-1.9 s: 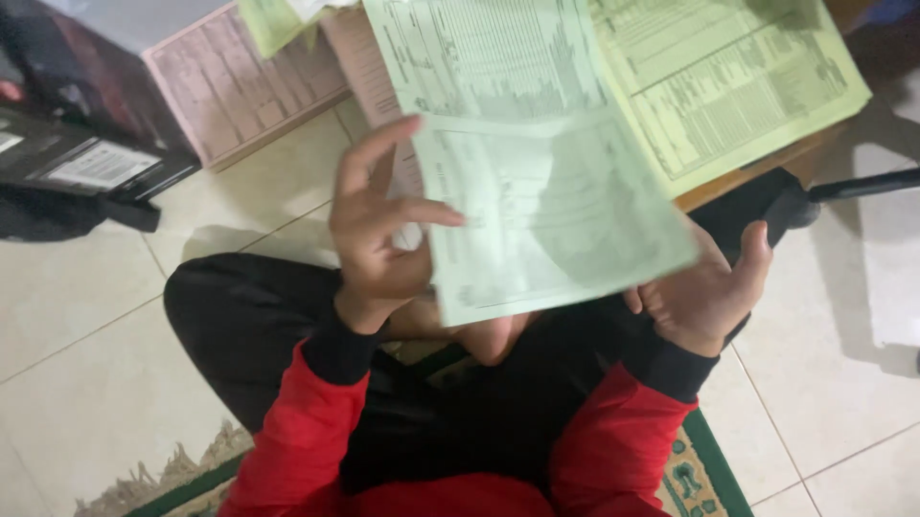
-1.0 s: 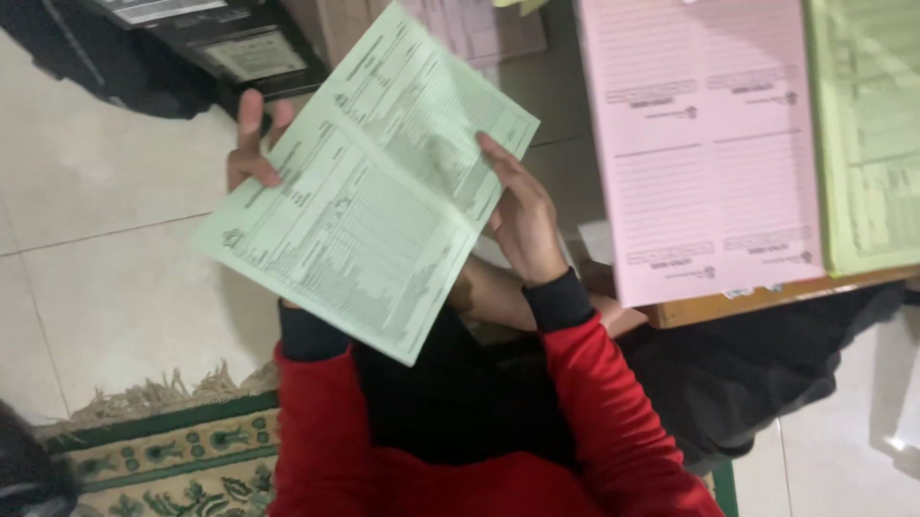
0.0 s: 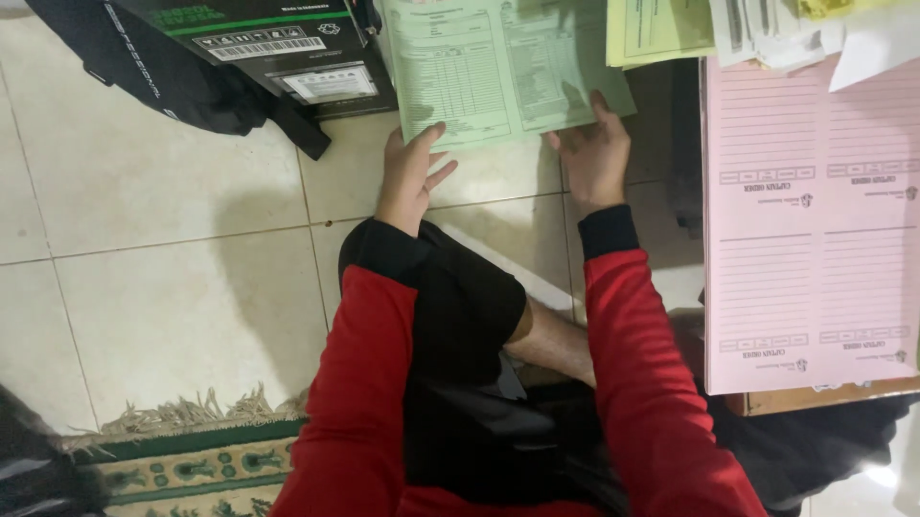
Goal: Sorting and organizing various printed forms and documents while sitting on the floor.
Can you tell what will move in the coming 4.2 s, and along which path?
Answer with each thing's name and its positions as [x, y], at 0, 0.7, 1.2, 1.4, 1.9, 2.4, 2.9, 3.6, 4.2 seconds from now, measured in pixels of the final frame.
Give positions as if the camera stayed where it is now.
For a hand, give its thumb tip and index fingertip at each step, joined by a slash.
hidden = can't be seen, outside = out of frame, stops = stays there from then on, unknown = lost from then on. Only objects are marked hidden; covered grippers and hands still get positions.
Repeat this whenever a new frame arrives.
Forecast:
light green two-panel form: [506, 63] [512, 44] [504, 42] [501, 41] [502, 42] [503, 50] [504, 52] [506, 50] [502, 38]
left hand: [441, 120]/[410, 119] [429, 105]/[427, 105] [424, 95]/[419, 122] [407, 77]/[410, 94] [485, 127]/[471, 85] [490, 140]/[489, 85] [483, 144]/[488, 84] [486, 143]/[489, 83] [499, 84]/[493, 36]
right hand: [596, 99]/[589, 84] [591, 103]/[592, 107] [608, 77]/[601, 79] [606, 70]/[583, 53] [605, 75]/[582, 52] [551, 99]/[555, 70] [539, 111]/[555, 76] [545, 107]/[549, 78] [535, 121]/[545, 84]

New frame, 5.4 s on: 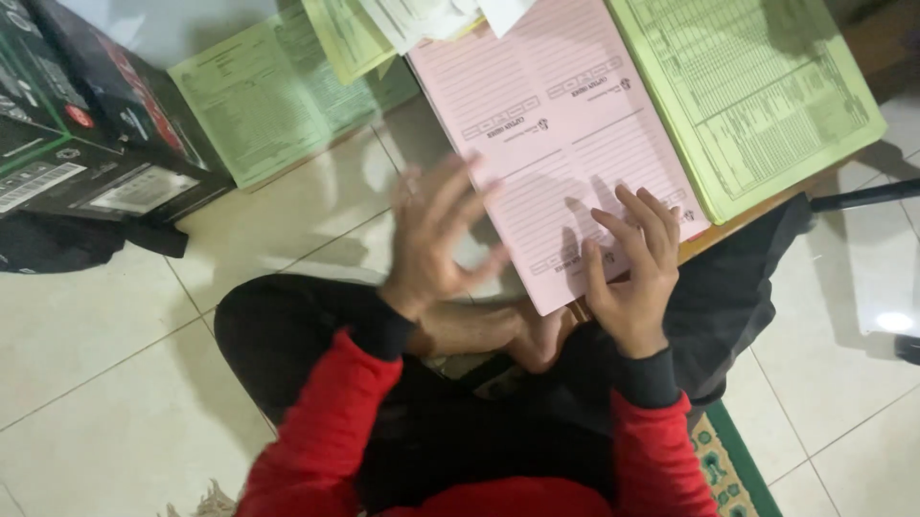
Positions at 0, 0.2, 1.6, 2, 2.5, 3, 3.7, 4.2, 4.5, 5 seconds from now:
pink captain order sheet: [558, 144] [557, 144] [531, 166] [514, 189] [524, 222] [350, 169] [304, 115] [298, 95] [292, 93] [287, 93]
left hand: [514, 248]/[500, 181] [575, 295]/[580, 224] [523, 256]/[531, 250] [504, 258]/[518, 265] [411, 205]/[364, 170] [264, 241]/[248, 245] [253, 188]/[237, 188] [244, 169]/[284, 173] [240, 165]/[263, 162] [217, 161]/[235, 152]
right hand: [589, 240]/[595, 214] [618, 238]/[617, 212] [595, 280]/[597, 270] [622, 271]/[614, 264] [601, 300]/[614, 287] [429, 342]/[429, 289] [339, 170]/[349, 136] [315, 115]/[331, 96] [325, 124]/[349, 95] [339, 93]/[341, 79]

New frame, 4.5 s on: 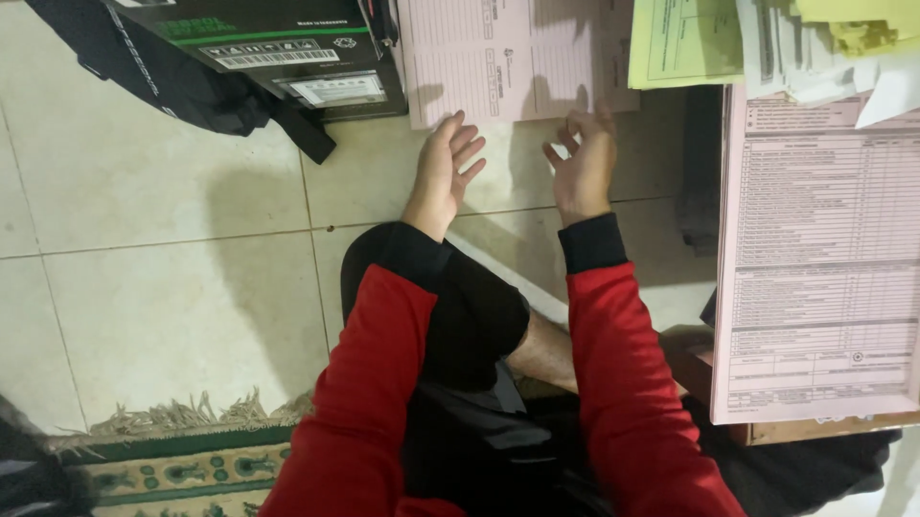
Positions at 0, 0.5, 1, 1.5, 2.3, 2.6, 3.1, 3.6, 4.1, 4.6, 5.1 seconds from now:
left hand: [457, 119]/[461, 116] [450, 110]/[446, 95] [473, 116]/[463, 120] [509, 120]/[498, 89] [527, 93]/[526, 38] [526, 93]/[519, 35] [513, 93]/[518, 34] [531, 98]/[519, 32] [531, 99]/[520, 33] [534, 98]/[521, 34] [579, 91]/[569, 24]
right hand: [573, 120]/[596, 92] [616, 99]/[604, 75] [624, 103]/[610, 74] [513, 119]/[507, 68] [528, 104]/[543, 70] [531, 103]/[544, 70] [511, 88]/[515, 50] [554, 63]/[573, 22] [570, 111]/[588, 80] [582, 133]/[605, 95] [585, 350]/[567, 308]

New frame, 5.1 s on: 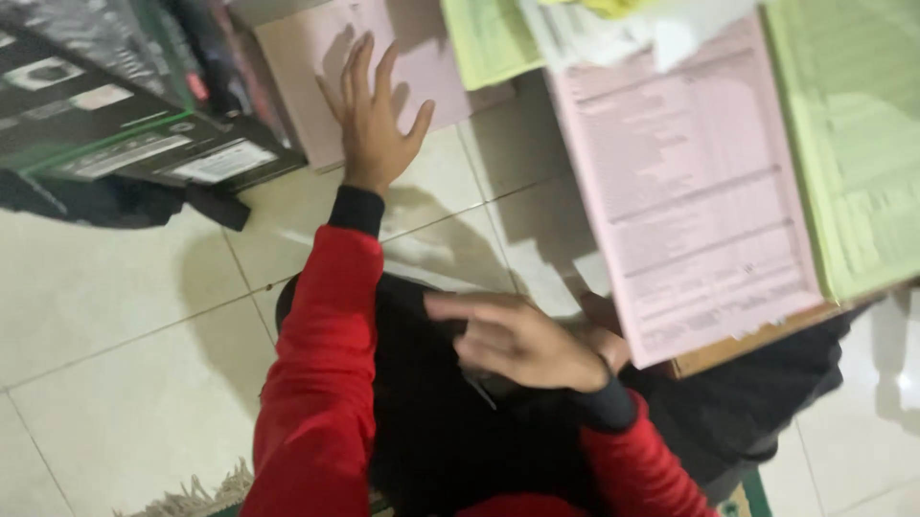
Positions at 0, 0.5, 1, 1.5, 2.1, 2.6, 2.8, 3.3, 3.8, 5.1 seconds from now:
yellow-green table form: [855, 129] [855, 129] [842, 153] [856, 160] [836, 185] [862, 206] [808, 193] [704, 190] [495, 218] [428, 159]
left hand: [432, 102]/[397, 48] [776, 267]/[815, 199] [868, 276]/[903, 196] [864, 259]/[897, 200] outside outside/[906, 326] [917, 377]/[895, 317] [762, 298]/[755, 251] [440, 299]/[398, 280] [414, 221]/[367, 196]
right hand: [463, 336]/[441, 302] outside outside outside outside outside outside outside [863, 324]/[860, 304] [742, 288]/[732, 286]

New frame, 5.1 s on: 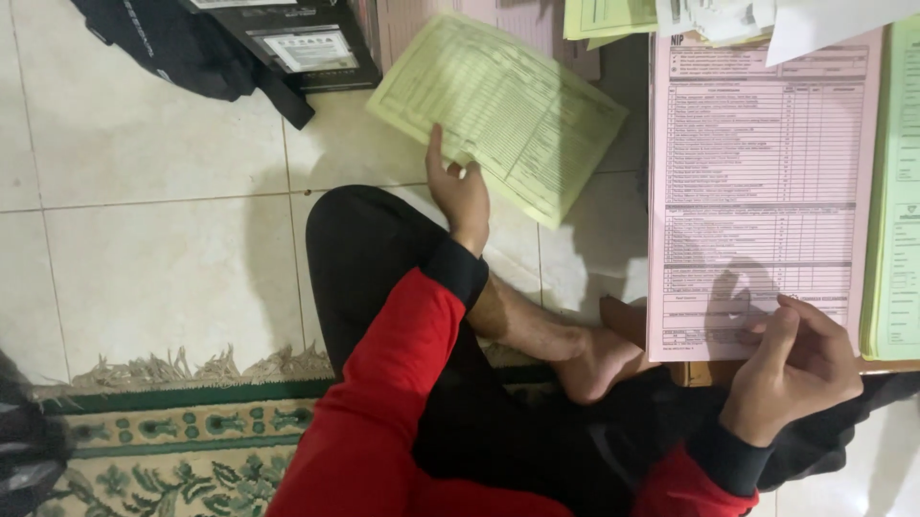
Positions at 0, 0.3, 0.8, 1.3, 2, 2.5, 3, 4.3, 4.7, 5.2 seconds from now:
yellow-green table form: [497, 118] [482, 88] [488, 73] [488, 59] [496, 28] [486, 29] [485, 26] [485, 18] [476, 32] [476, 32]
left hand: [471, 163]/[434, 124] [486, 130]/[425, 119] [501, 134]/[476, 109] [526, 113]/[474, 123] [505, 77]/[497, 86] [483, 91]/[480, 100] [478, 83]/[466, 94] [540, 94]/[534, 60] [602, 92]/[594, 72] [765, 373]/[794, 331]
right hand: [793, 301]/[781, 299] [787, 299]/[776, 297] [781, 297]/[772, 292] [777, 296]/[767, 288] [777, 288]/[765, 287] [778, 290]/[769, 290] [779, 288]/[770, 289] [775, 289]/[768, 290] [793, 299]/[779, 298] outside

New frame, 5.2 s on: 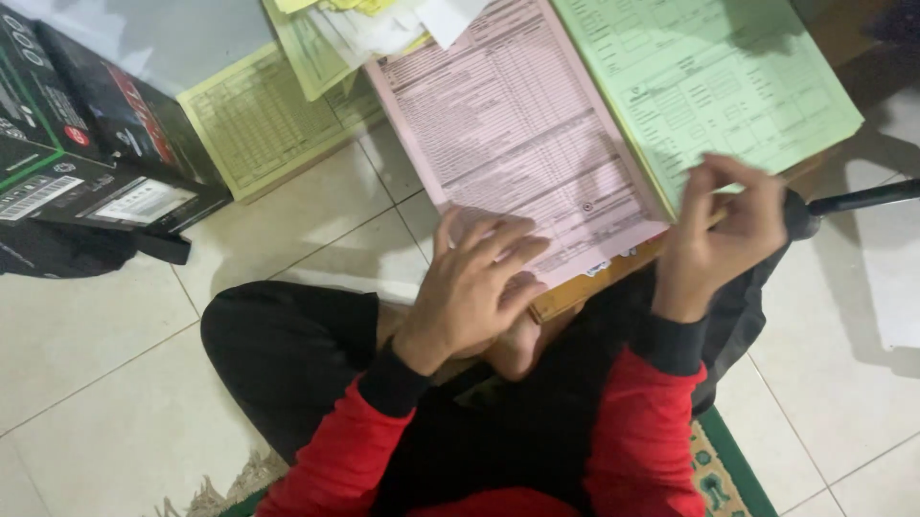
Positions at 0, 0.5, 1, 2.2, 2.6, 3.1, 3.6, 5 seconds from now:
pink checklist form: [512, 132] [512, 132] [512, 132] [512, 132] [512, 132] [517, 150] [516, 151] [460, 188]
light green form with boxes: [701, 69] [701, 69] [701, 69] [714, 101] [712, 100] [727, 105] [755, 111] [793, 108]
left hand: [547, 286]/[549, 240] [555, 287]/[570, 240] [559, 282]/[575, 237] [548, 280]/[574, 236] [545, 287]/[570, 241] [542, 270]/[567, 237] [497, 245]/[554, 219] [382, 289]/[386, 293]
right hand: [706, 170]/[699, 165] [747, 206]/[758, 191] [726, 198]/[745, 178] [724, 186]/[743, 167] [705, 187]/[739, 161] [741, 181]/[753, 166] [758, 217]/[764, 190] [737, 195]/[737, 188]

